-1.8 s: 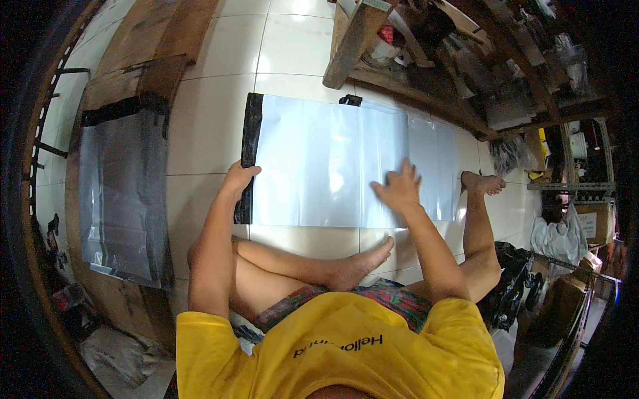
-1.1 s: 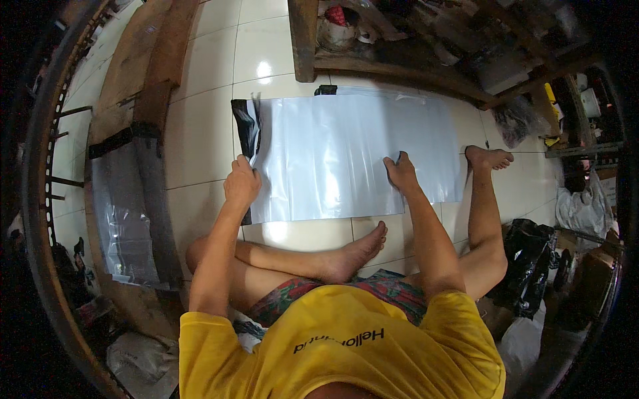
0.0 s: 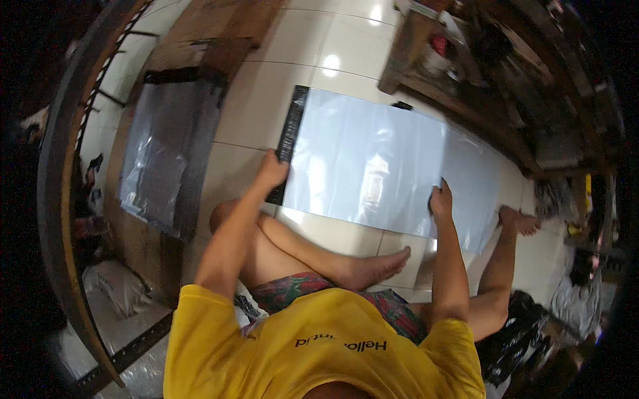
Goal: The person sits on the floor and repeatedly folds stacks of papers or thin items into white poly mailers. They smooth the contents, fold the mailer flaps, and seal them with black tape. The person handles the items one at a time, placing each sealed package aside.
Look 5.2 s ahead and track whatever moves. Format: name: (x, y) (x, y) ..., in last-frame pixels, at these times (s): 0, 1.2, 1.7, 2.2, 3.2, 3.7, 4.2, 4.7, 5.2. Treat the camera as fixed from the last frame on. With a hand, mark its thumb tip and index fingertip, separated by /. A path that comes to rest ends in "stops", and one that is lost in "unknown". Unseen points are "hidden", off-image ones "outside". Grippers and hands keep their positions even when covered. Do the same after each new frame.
stack of white poly mailers: (359, 162) (368, 155) (368, 157) (372, 157) (371, 154) (370, 149) (374, 152) (372, 158) (370, 158)
left hand: (284, 161)/(276, 154) (290, 172)/(290, 172) (336, 207)/(341, 199) (334, 200)/(339, 195) (299, 185)/(306, 180) (305, 165)/(304, 155) (298, 175)/(295, 170) (302, 176)/(302, 171) (301, 181)/(296, 178)
right hand: (435, 184)/(441, 176) (376, 221)/(372, 209) (373, 217)/(374, 210) (395, 227)/(394, 210) (425, 220)/(424, 214) (429, 195)/(435, 188) (432, 205)/(434, 206) (430, 200)/(432, 202) (372, 215)/(374, 191)

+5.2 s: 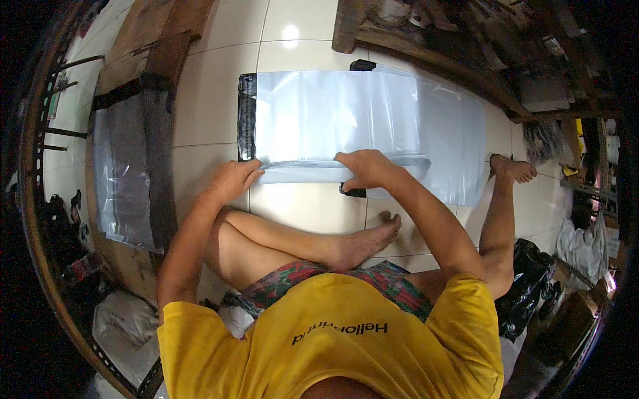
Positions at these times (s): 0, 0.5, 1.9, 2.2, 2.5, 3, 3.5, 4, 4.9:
stack of white poly mailers: (329, 128) (330, 126) (329, 124) (328, 125) (328, 125) (330, 114) stops
left hand: (261, 172)/(257, 170) (260, 172)/(256, 169) (262, 157)/(260, 152) (261, 157)/(257, 154) (275, 178)/(277, 156) (262, 145)/(260, 137) (317, 146)/(327, 117) (312, 140)/(318, 120) (329, 142)/(337, 118)
right hand: (347, 188)/(342, 162) (351, 181)/(350, 166) (405, 155)/(413, 146) (394, 176)/(378, 152) (393, 172)/(379, 149) (403, 143)/(408, 134) (405, 118)/(409, 113) (408, 114)/(416, 101) (376, 134)/(363, 114)

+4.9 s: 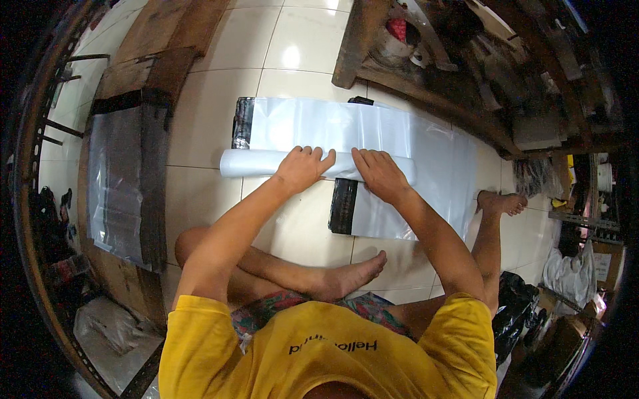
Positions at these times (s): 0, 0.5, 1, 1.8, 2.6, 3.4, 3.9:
stack of white poly mailers: (321, 145) (321, 149) (319, 147) (324, 149) (322, 137) (325, 182) (281, 173)
left hand: (320, 175)/(331, 152) (296, 174)/(295, 154) (281, 166)/(273, 154) (323, 176)/(320, 158) (312, 158)/(321, 124) (297, 153)/(321, 152) (280, 191)/(260, 135)
right hand: (368, 171)/(356, 150) (356, 186)/(357, 151) (357, 176)/(350, 150) (375, 179)/(372, 159) (360, 157)/(362, 125) (333, 178)/(335, 187) (312, 253)/(304, 199)

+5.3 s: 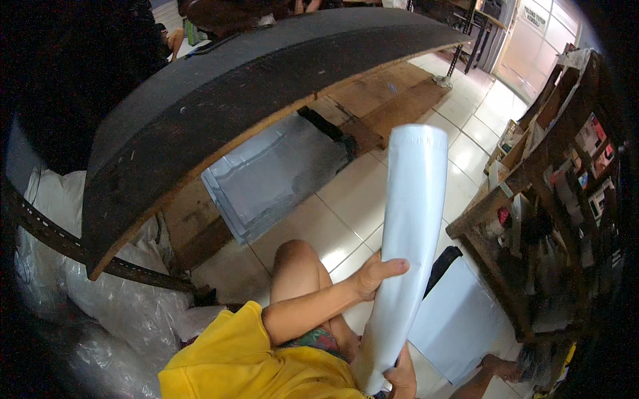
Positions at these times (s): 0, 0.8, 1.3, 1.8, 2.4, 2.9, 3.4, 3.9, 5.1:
stack of white poly mailers: (407, 249) (409, 278) (435, 283) (477, 321) (462, 314) (465, 309) (463, 308) (473, 314) (483, 303)
left hand: (408, 266)/(421, 252) (402, 301)/(431, 288) (410, 331)/(400, 293) (401, 362)/(427, 346) (394, 371)/(405, 338) (381, 370)/(400, 341) (368, 373)/(392, 362) (357, 366)/(389, 377) (390, 370)/(415, 350)
right hand: (377, 363)/(387, 327) (348, 371)/(359, 335) (411, 287)/(464, 268) (507, 295)/(503, 263) (487, 307)/(487, 287) (484, 309)/(479, 283) (490, 316)/(474, 273) (491, 330)/(478, 266) (509, 325)/(483, 267)

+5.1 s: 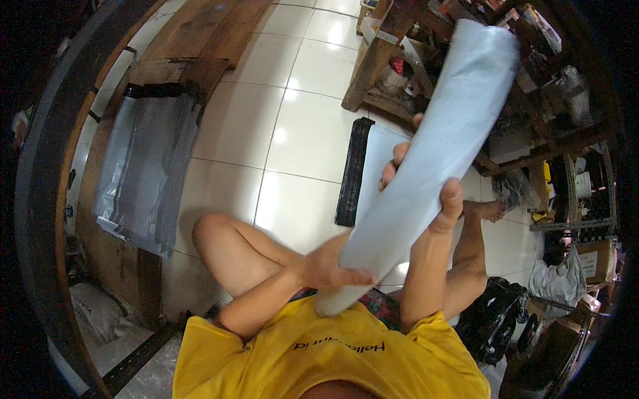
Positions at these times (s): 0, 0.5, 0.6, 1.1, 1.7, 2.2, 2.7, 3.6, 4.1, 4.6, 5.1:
stack of white poly mailers: (421, 178) (400, 164) (414, 168) (443, 190) (484, 211) (488, 207) (355, 121) (325, 143) (314, 155) (341, 146) (331, 118)
left hand: (366, 297)/(380, 253) (364, 296)/(372, 246) (346, 303)/(379, 268) (336, 300)/(384, 289) (362, 317)/(394, 284) (354, 313)/(391, 269) (321, 199)/(309, 140) (299, 220)/(272, 147) (309, 207)/(291, 183) (305, 211)/(291, 174) (307, 200)/(276, 166)
right hand: (474, 205)/(396, 138) (416, 180)/(390, 146) (440, 200)/(395, 144) (461, 209)/(410, 155) (498, 245)/(438, 149) (487, 236)/(440, 131) (318, 180)/(321, 127) (300, 209)/(302, 145) (277, 207)/(335, 143) (317, 192)/(332, 160) (382, 134)/(371, 83)

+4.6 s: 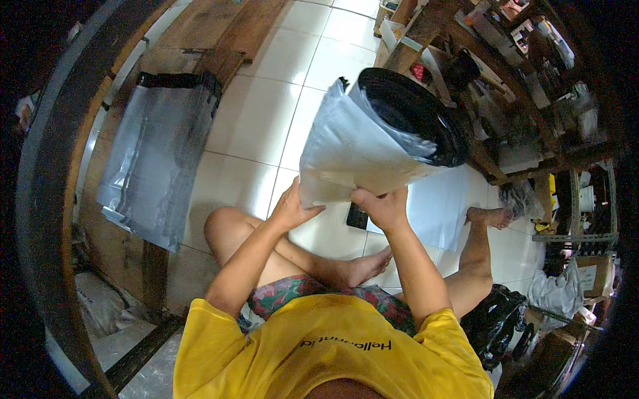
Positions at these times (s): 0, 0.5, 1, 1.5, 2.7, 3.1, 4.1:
stack of white poly mailers: (364, 150) (359, 121) (350, 144) (354, 151) (352, 142) (359, 146) (359, 142)
left hand: (321, 211)/(310, 173) (324, 200)/(297, 164) (321, 206)/(314, 184) (314, 204)/(303, 170) (321, 201)/(298, 165) stops
right hand: (342, 193)/(358, 163) (417, 144)/(404, 91) (338, 59)/(345, 33) (320, 91)/(340, 57) (314, 52)/(332, 20) (324, 63)/(341, 27) (377, 62)/outside

